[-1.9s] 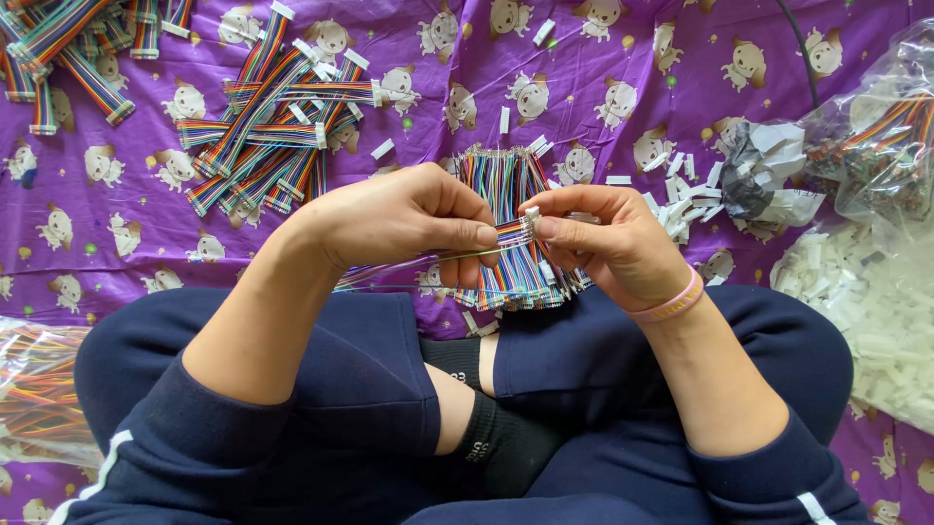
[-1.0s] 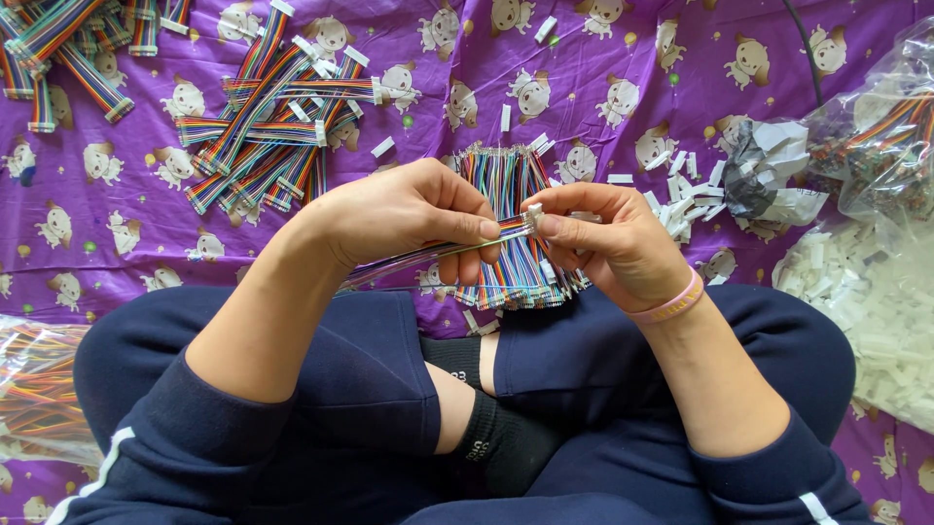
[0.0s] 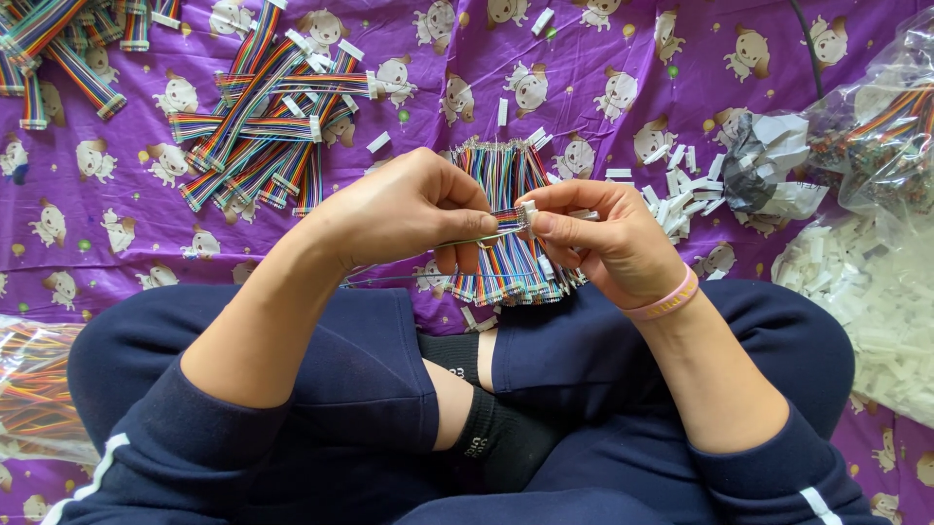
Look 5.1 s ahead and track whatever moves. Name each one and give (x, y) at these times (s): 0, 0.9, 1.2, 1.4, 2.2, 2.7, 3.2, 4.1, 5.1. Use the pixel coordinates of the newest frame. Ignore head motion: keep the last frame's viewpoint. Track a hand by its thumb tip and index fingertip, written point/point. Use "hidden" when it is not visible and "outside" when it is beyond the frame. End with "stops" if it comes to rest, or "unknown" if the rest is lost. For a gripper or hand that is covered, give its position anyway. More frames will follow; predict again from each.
rainbow ribbon cable: (426, 248) (423, 247) (426, 245) (425, 244) (427, 243) (424, 239) (412, 237) (429, 220) (411, 228)
left hand: (489, 228)/(497, 247) (490, 222)/(490, 245) (489, 225)/(491, 244) (487, 231)/(490, 250) (483, 235)/(474, 258) (486, 220)/(477, 258) (503, 228)/(480, 250) (508, 195)/(507, 219) (501, 217)/(493, 246)
right hand: (536, 223)/(530, 200) (529, 226)/(526, 202) (532, 228)/(530, 205) (533, 228)/(530, 205) (532, 228)/(520, 213) (521, 223)/(520, 205) (520, 218)/(519, 201) (536, 214)/(531, 194) (513, 219)/(518, 203)

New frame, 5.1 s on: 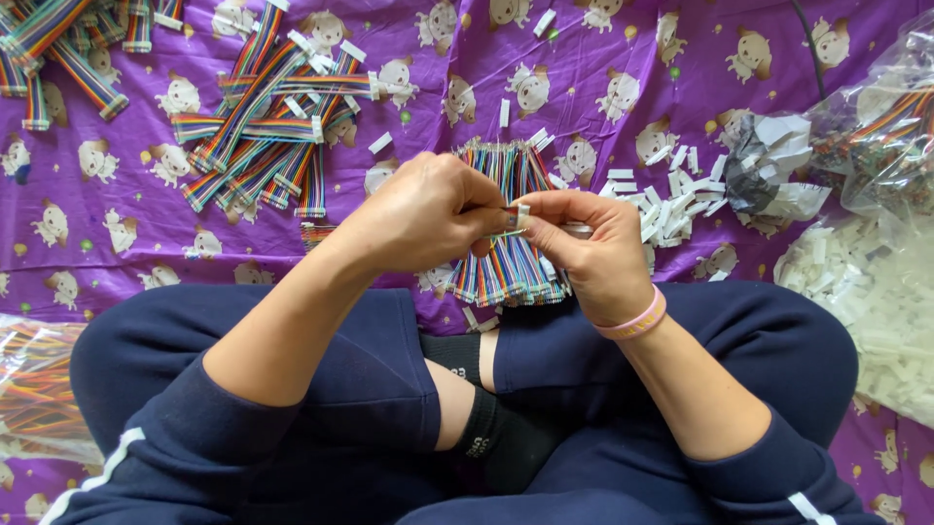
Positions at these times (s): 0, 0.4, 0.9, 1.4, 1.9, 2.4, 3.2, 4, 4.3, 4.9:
rainbow ribbon cable: (413, 226) (418, 225) (438, 207) (456, 238) (457, 234) (434, 195) (437, 191) (429, 200) stops
white plastic connector housing: (522, 217) (531, 201) (526, 142) (541, 168) (529, 170) (517, 172) (543, 178) (537, 198) stops
left hand: (503, 215)/(495, 244) (514, 205)/(504, 231) (496, 169)/(501, 173) (517, 207)/(522, 194) (538, 205)/(541, 209) (527, 216)/(532, 219) (508, 247)/(518, 248) (509, 213)/(511, 218) (507, 215)/(511, 224) (499, 210)/(504, 221)
right hand: (514, 217)/(519, 201) (530, 201)/(531, 187) (538, 203)/(513, 185) (542, 184)/(532, 192) (577, 164)/(548, 172) (541, 173)/(528, 169) (539, 178)/(529, 185) (538, 200)/(526, 189) stops

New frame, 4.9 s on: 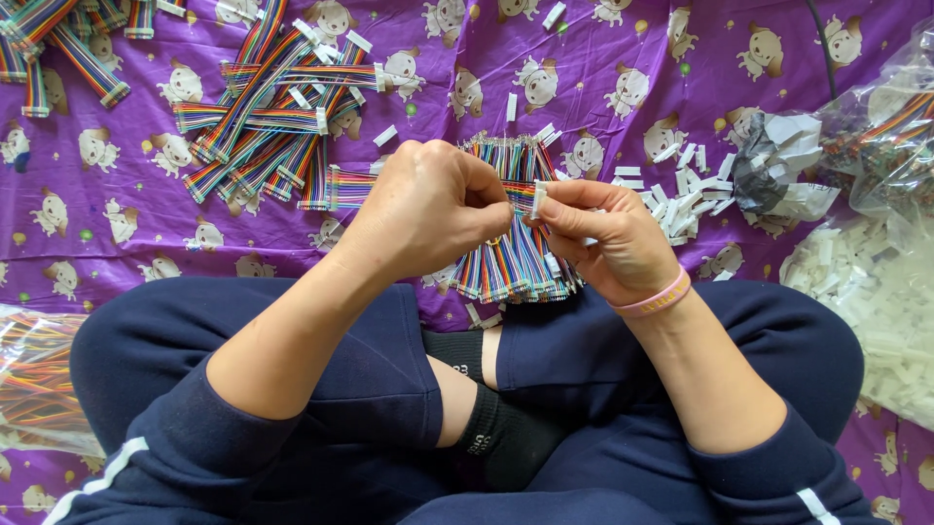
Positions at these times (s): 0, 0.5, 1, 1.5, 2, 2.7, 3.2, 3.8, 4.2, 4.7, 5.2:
rainbow ribbon cable: (433, 194) (430, 189) (250, 102) (232, 113) (252, 157) stops
white plastic connector housing: (539, 201) (533, 194) (466, 188) (397, 182) (324, 175) stops
rainbow ribbon cable: hidden hidden hidden hidden hidden (508, 165) (501, 98) (465, 113) (482, 235) (489, 264) (479, 264)
left hand: (504, 207)/(509, 219) (506, 201)/(511, 215) (337, 135)/(342, 93) (253, 97)/(248, 72) (516, 276)/(451, 284) (510, 195)/(493, 236) (534, 190)/(542, 210) (476, 100)/(501, 105) (543, 173)/(559, 179) (554, 219)/(567, 216) (551, 220)/(559, 212)
right hand: (540, 203)/(531, 189) (533, 196)/(529, 183) (543, 194)/(580, 229) (506, 281)/(533, 273) (525, 243)/(536, 250) (498, 251)/(493, 258) (521, 214)/(522, 233) (487, 237)/(486, 258) (573, 164)/(564, 197) (563, 177)/(554, 177) (560, 181)/(553, 176)

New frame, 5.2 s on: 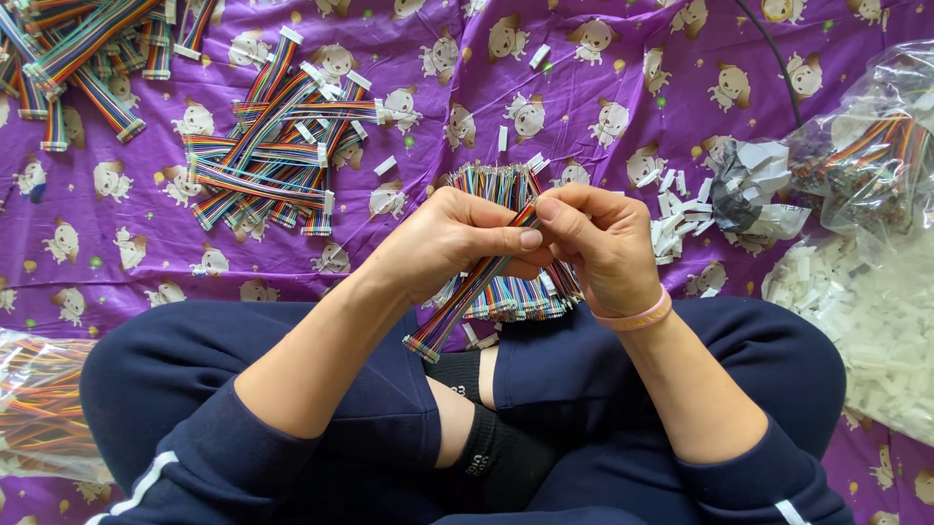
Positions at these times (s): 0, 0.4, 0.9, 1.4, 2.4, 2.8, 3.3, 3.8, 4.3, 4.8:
rainbow ribbon cable: (473, 283) (467, 288) (460, 295) (437, 251) (433, 251) (433, 249) (429, 257) (424, 262) (419, 256) (414, 253)
left hand: (540, 241)/(548, 233) (538, 243)/(543, 236) (538, 246)/(545, 248) (528, 220)/(542, 231) (511, 253)/(515, 272) (512, 252)/(516, 266) (505, 261)/(509, 275) (494, 262)/(496, 275) (488, 248)/(490, 261) (491, 248)/(487, 259)
right hand: (548, 204)/(541, 200) (544, 202)/(529, 208) (527, 202)/(518, 206) (552, 186)/(531, 191) (533, 237)/(509, 215) (536, 236)/(517, 223) (526, 260)/(511, 239) (535, 241)/(522, 221) (531, 233)/(516, 211) (526, 230)/(513, 207)

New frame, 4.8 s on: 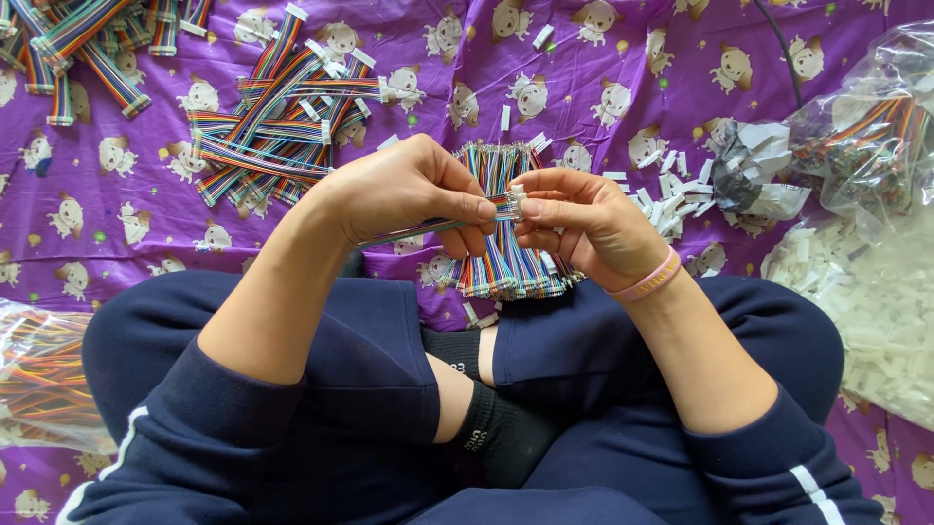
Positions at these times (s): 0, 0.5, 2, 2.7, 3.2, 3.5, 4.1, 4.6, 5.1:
rainbow ribbon cable: (420, 226) (415, 224) (405, 221) (404, 223) (418, 203) (418, 200) (417, 209) (417, 212) (425, 212)
left hand: (497, 220)/(493, 231) (491, 219)/(490, 230) (491, 215)/(493, 233) (500, 212)/(497, 230) (496, 179)/(503, 187) (503, 189)/(506, 193) (493, 199)/(486, 214) (493, 205)/(477, 218) (498, 193)/(487, 221)
right hand: (532, 205)/(519, 183) (529, 207)/(521, 185) (512, 203)/(516, 189) (504, 208)/(506, 194) (530, 194)/(526, 181) (530, 200)/(524, 184) (528, 207)/(518, 191) (526, 211)/(518, 194) (534, 202)/(526, 186)

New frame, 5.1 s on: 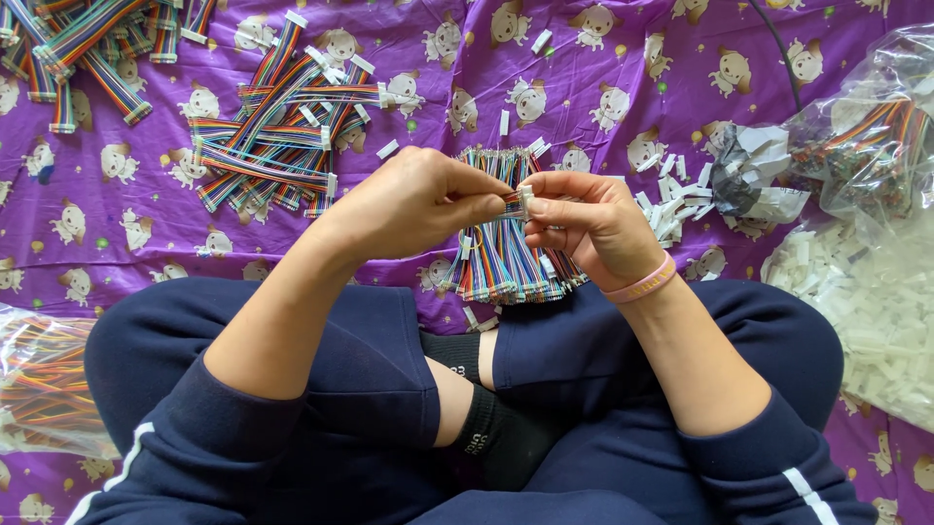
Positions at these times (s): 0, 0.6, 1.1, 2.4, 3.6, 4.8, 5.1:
left hand: (495, 197)/(484, 226) (494, 195)/(484, 222) (498, 195)/(495, 206) (495, 198)/(490, 209) (501, 189)/(492, 192) (497, 198)/(495, 212) (500, 199)/(501, 217)

